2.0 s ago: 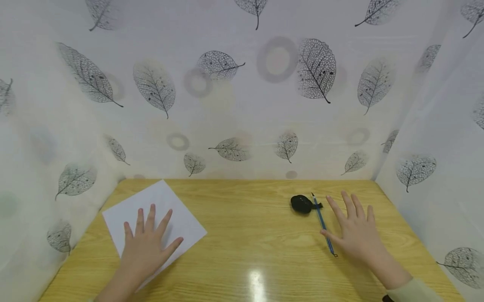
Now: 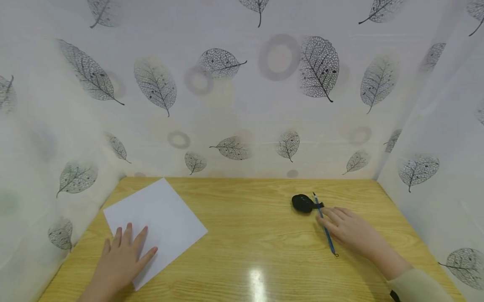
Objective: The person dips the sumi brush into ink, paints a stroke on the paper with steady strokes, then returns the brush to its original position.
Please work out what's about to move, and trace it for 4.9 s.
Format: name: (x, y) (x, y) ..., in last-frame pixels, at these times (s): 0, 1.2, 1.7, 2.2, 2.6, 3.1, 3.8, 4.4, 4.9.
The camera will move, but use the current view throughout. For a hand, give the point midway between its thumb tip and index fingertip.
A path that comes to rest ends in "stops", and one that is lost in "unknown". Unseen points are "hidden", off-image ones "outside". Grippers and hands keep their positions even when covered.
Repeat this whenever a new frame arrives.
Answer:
white sheet of paper: (154, 227) (154, 227) (156, 228) (160, 230) (165, 231) (175, 233) (188, 232) (197, 231) (205, 230)
blue-handled sumi brush: (324, 223) (324, 223) (323, 223) (322, 223) (320, 224) (320, 219) (320, 214) (321, 212) (323, 208)
left hand: (151, 239) (152, 248) (153, 250) (156, 252) (160, 255) (167, 258) (178, 256) (186, 254) (194, 253)
right hand: (322, 223) (321, 227) (322, 228) (322, 228) (323, 230) (322, 225) (320, 218) (320, 215) (325, 208)

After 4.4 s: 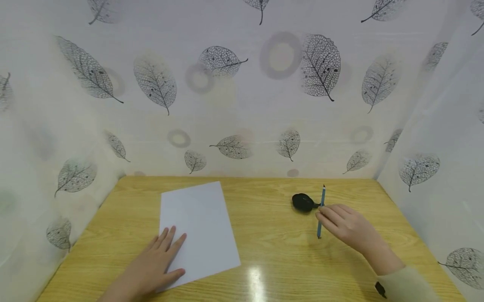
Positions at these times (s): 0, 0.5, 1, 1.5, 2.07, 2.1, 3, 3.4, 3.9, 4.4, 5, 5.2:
white sheet of paper: (197, 231) (205, 229) (216, 228) (225, 227) (236, 226) (237, 226) (245, 226) (246, 226) (250, 226) stops
blue-handled sumi brush: (321, 211) (324, 207) (326, 204) (329, 201) (328, 199) (328, 199) (326, 197) (326, 196) (330, 197) (333, 196) stops
left hand: (186, 254) (194, 253) (203, 250) (212, 249) (223, 248) (224, 248) (232, 247) (233, 246) (237, 246) unknown
right hand: (321, 214) (326, 208) (326, 204) (327, 201) (326, 199) (326, 198) (325, 197) (325, 197) (328, 197) (332, 194) (335, 195) (337, 194)

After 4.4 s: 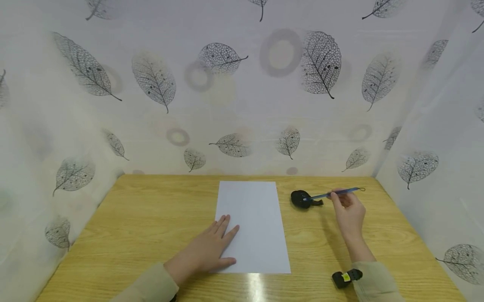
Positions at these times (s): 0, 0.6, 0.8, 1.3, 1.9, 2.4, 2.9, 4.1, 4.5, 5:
blue-handled sumi brush: (333, 194) (335, 194) (336, 194) (343, 193) (348, 193) (345, 193) (348, 193) (347, 194) (353, 193) (347, 189)
right hand: (332, 192) (335, 193) (337, 192) (344, 190) (349, 191) (346, 191) (349, 191) (349, 192) (355, 191) (349, 188)

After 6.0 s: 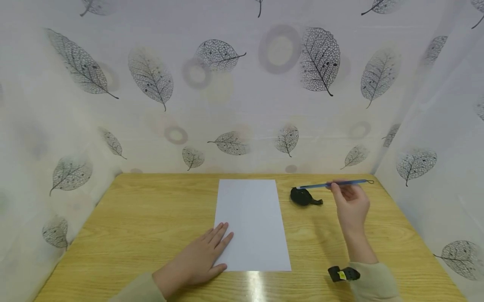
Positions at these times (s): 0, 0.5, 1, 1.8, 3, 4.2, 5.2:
blue-handled sumi brush: (333, 185) (319, 184) (308, 184) (292, 189) (270, 194) (260, 197) (257, 199)
right hand: (334, 183) (322, 182) (312, 183) (294, 187) (271, 191) (260, 195) (257, 198)

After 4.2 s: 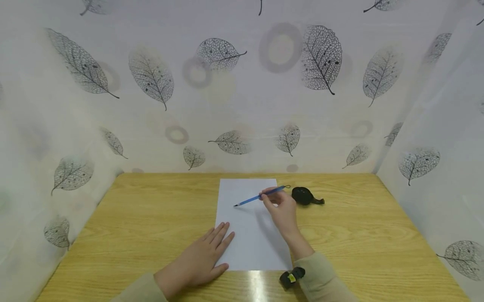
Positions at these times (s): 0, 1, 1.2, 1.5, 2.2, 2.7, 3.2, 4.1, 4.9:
blue-handled sumi brush: (261, 196) (258, 199) (259, 199) (259, 199) (261, 198) (263, 198) (268, 198) (285, 198) (289, 199)
right hand: (261, 194) (258, 198) (259, 198) (259, 197) (260, 197) (263, 197) (268, 197) (285, 197) (290, 199)

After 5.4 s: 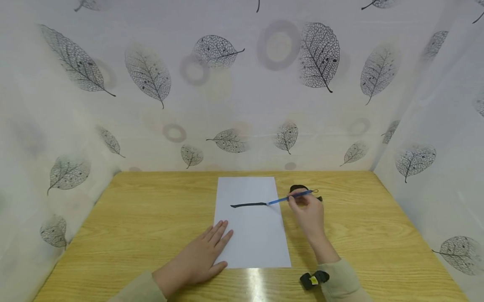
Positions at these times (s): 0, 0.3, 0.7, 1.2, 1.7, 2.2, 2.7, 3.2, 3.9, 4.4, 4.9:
blue-handled sumi brush: (289, 197) (290, 198) (289, 198) (290, 196) (291, 195) (295, 195) (300, 194) (303, 195) (305, 199) (307, 200) (311, 201)
right hand: (289, 197) (290, 197) (290, 198) (290, 197) (291, 195) (294, 195) (298, 194) (302, 195) (302, 198) (305, 202) (309, 203)

